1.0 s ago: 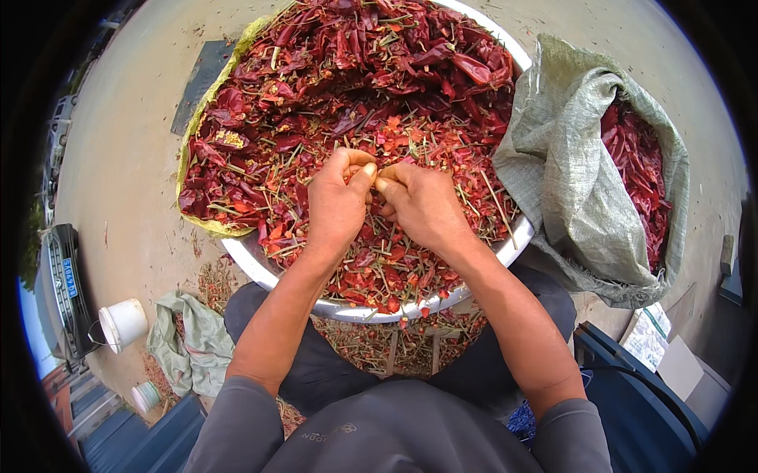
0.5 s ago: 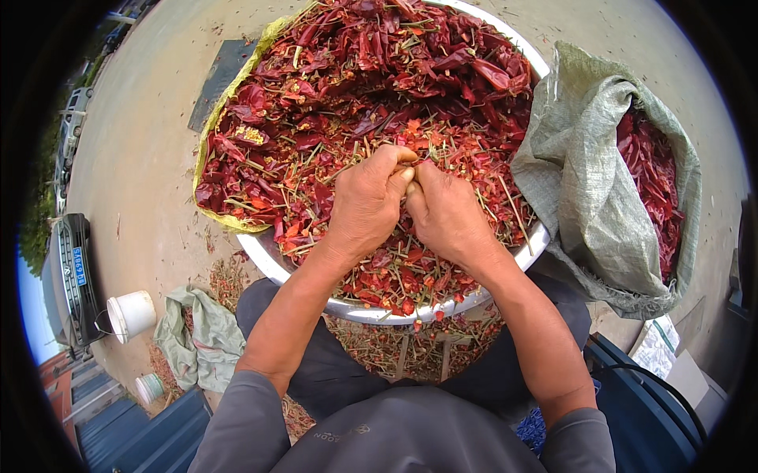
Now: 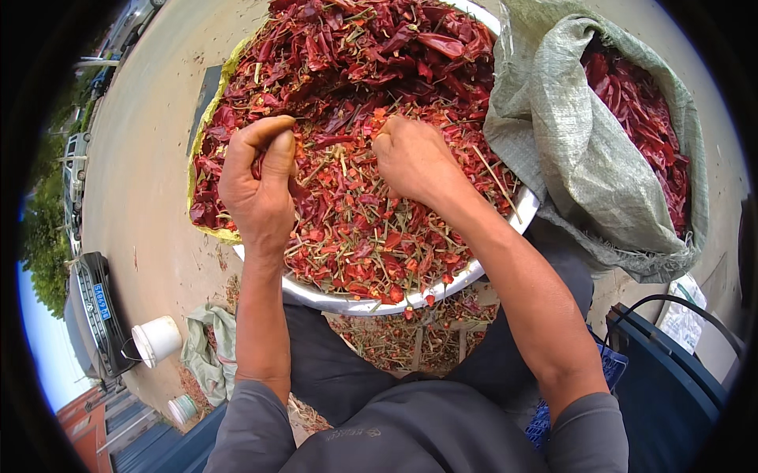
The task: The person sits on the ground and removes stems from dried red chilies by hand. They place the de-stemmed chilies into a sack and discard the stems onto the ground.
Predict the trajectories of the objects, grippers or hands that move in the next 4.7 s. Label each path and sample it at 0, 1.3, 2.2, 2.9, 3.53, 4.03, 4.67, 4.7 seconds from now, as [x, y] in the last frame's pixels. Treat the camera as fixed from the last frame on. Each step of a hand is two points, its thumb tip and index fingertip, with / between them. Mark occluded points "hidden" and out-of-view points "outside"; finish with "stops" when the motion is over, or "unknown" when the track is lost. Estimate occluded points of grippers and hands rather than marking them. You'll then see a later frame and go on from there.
bunch of dried red chilies: [296, 189] [338, 204] [344, 219] [293, 196] hidden hidden [315, 221] [312, 227]
dried red chili with long stem: hidden [364, 135] [352, 156] hidden hidden hidden hidden hidden
dark red dried chili: hidden hidden hidden hidden [324, 127] [333, 158] [324, 157] [311, 162]
left hand: [291, 132]/[291, 121] [348, 136]/[355, 131] [373, 161]/[378, 153] [297, 128]/[302, 135] [325, 143]/[323, 141] [347, 169]/[348, 136] [328, 159]/[329, 153] [316, 162]/[317, 158]
right hand: [377, 146]/[393, 158] [367, 142]/[371, 139] [364, 144]/[388, 149] [436, 51]/[420, 69] [399, 100]/[393, 109] [347, 136]/[363, 140] [374, 75]/[361, 92] [388, 59]/[372, 74]

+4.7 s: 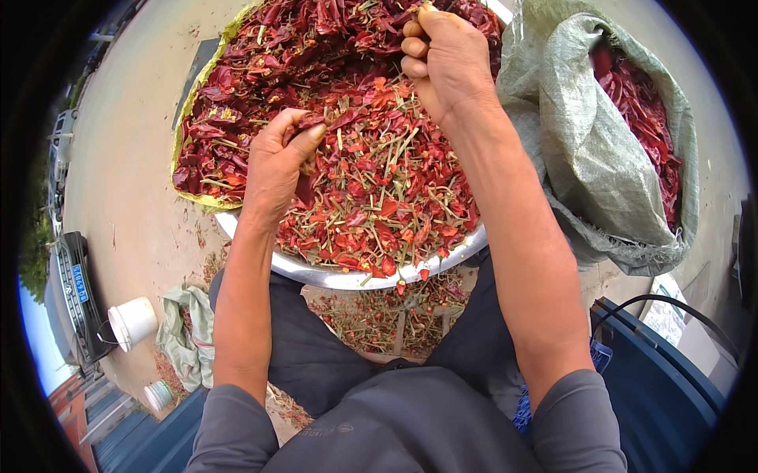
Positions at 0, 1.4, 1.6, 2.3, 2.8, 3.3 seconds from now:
bunch of dried red chilies: [304, 189] [291, 186] [292, 190] [298, 187] [295, 181] [291, 173]
dark red dried chili: [310, 122] [276, 125] [282, 125] [290, 120] [315, 122] [295, 112]
left hand: [316, 122]/[317, 119] [296, 121]/[298, 118] [304, 121]/[306, 118] [306, 123]/[306, 113] [320, 128]/[327, 118] [320, 118]/[322, 109]
right hand: [402, 27]/[383, 39] [305, 134]/[319, 136] [313, 130]/[323, 134] [319, 122]/[329, 117] [336, 127]/[352, 126] [345, 131]/[351, 118]

